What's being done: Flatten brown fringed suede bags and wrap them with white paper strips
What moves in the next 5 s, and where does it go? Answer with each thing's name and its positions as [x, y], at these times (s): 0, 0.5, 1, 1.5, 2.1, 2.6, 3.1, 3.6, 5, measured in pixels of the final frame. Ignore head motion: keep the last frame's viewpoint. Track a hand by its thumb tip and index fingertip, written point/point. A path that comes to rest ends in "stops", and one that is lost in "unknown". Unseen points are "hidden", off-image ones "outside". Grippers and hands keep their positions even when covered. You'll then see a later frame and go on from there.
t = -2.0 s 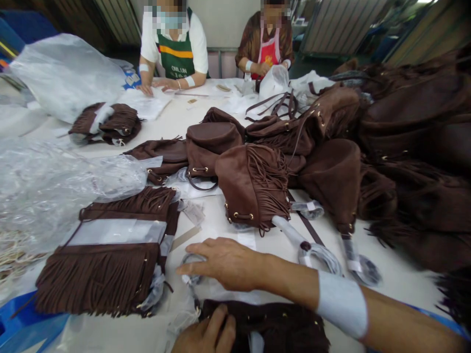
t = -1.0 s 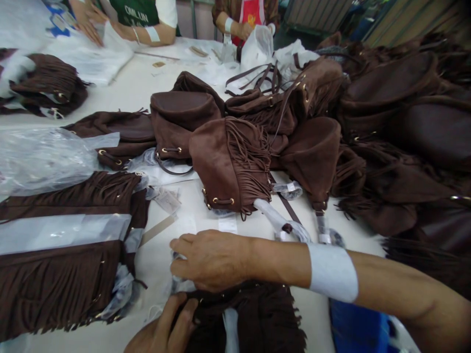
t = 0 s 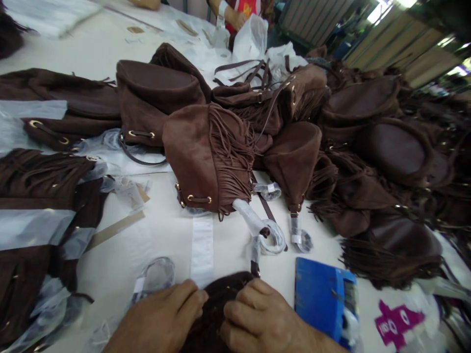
brown fringed suede bag: [215, 316] [233, 317] [239, 320] [229, 338] [230, 341] outside outside outside outside
left hand: [187, 307]/[202, 304] [216, 282]/[227, 286] [211, 288]/[223, 295] [215, 296]/[225, 300] [212, 288]/[222, 292] [246, 307]/[248, 306] [232, 328]/[230, 340] unknown
right hand: [224, 336]/[224, 335] [238, 347]/[230, 335] [262, 319]/[266, 319] outside/[238, 322] outside/[258, 348] [269, 338]/outside [262, 342]/[251, 334] [250, 342]/[245, 349] [258, 301]/[258, 302]

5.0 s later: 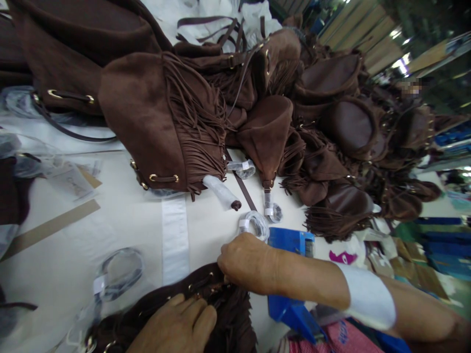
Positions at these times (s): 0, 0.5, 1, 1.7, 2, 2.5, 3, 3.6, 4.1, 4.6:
brown fringed suede bag: [213, 319] [190, 295] [222, 294] [197, 329] [198, 333] [197, 337] [210, 329] [201, 337] [205, 336] [201, 333]
right hand: [233, 270]/[234, 271] [215, 330]/[212, 307] [217, 318]/[224, 327] [215, 332]/[216, 334] [218, 338]/[217, 335] [214, 349]/[213, 342] outside outside [230, 332]/[224, 314] [217, 300]/[221, 294]

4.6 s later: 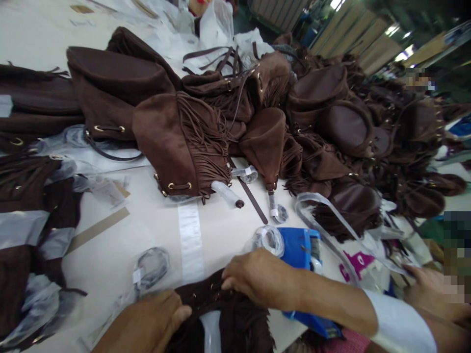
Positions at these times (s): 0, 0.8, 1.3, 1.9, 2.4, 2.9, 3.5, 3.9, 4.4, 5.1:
brown fringed suede bag: [217, 319] [219, 328] [218, 328] [216, 328] [216, 321] [217, 318] [226, 319] [227, 320] [225, 325] [207, 352]
left hand: [177, 305]/[183, 315] [173, 308]/[192, 297] [159, 315]/[185, 301] [160, 320]/[185, 295] [164, 328]/[187, 300] [164, 322]/[186, 299] [186, 303]/[204, 293] [204, 294]/[215, 289] [212, 286]/[215, 284] [170, 324]/[162, 326]
right hand: [230, 289]/[232, 286] [220, 294]/[218, 288] [230, 294]/[215, 278] [229, 287]/[216, 278] [245, 299]/[236, 298] [253, 303]/[247, 300] [251, 298]/[247, 300] [252, 300]/[248, 301] [247, 302]/[245, 295] [231, 293]/[235, 279]

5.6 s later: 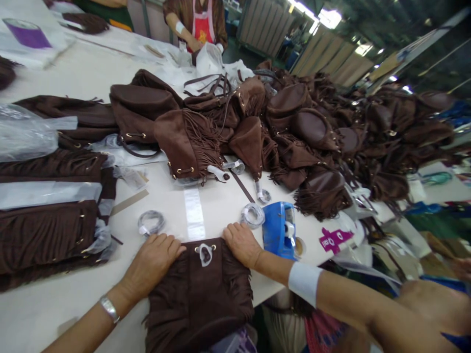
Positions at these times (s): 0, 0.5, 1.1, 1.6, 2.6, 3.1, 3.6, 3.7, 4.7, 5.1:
brown fringed suede bag: [200, 294] [202, 324] [203, 325] [206, 333] [200, 327] [200, 309] [198, 308] [200, 297] [192, 293] [193, 286]
right hand: [226, 237]/[227, 238] outside/[228, 313] [257, 316]/[247, 313] [251, 339]/[252, 313] outside/[229, 350] [219, 350]/[204, 342] [220, 345]/[205, 333] [219, 339]/[204, 327] [148, 262]/[151, 252] [154, 244]/[164, 237]

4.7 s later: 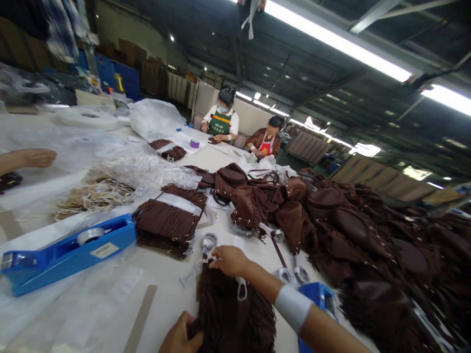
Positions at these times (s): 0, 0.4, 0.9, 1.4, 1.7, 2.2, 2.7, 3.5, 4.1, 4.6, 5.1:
brown fringed suede bag: [234, 312] [232, 313] [232, 307] [231, 301] [226, 301] [226, 311] [235, 307] [237, 306] [249, 318] [245, 309] [246, 310]
right hand: [214, 266]/[216, 262] [213, 261]/[219, 260] [221, 253]/[226, 255] [224, 252]/[229, 256] [224, 253]/[228, 257] [232, 276]/[232, 262] outside/[214, 335] outside [272, 310]/[272, 310] outside outside

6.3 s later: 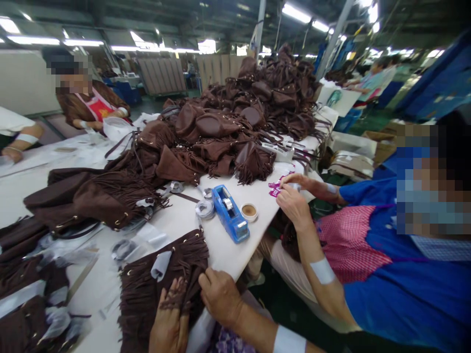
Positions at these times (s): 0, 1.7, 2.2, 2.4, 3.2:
white paper strip: [152, 235] [152, 235] [152, 235] [152, 235] [202, 324]
left hand: [183, 309]/[184, 287] [197, 291]/[203, 285] [198, 302]/[201, 299] [198, 304]/[202, 303] [193, 284]/[200, 289]
right hand: [203, 291]/[201, 287] [185, 234]/[197, 232] [185, 232]/[197, 231] [184, 231]/[196, 231] [211, 309]/[216, 286]

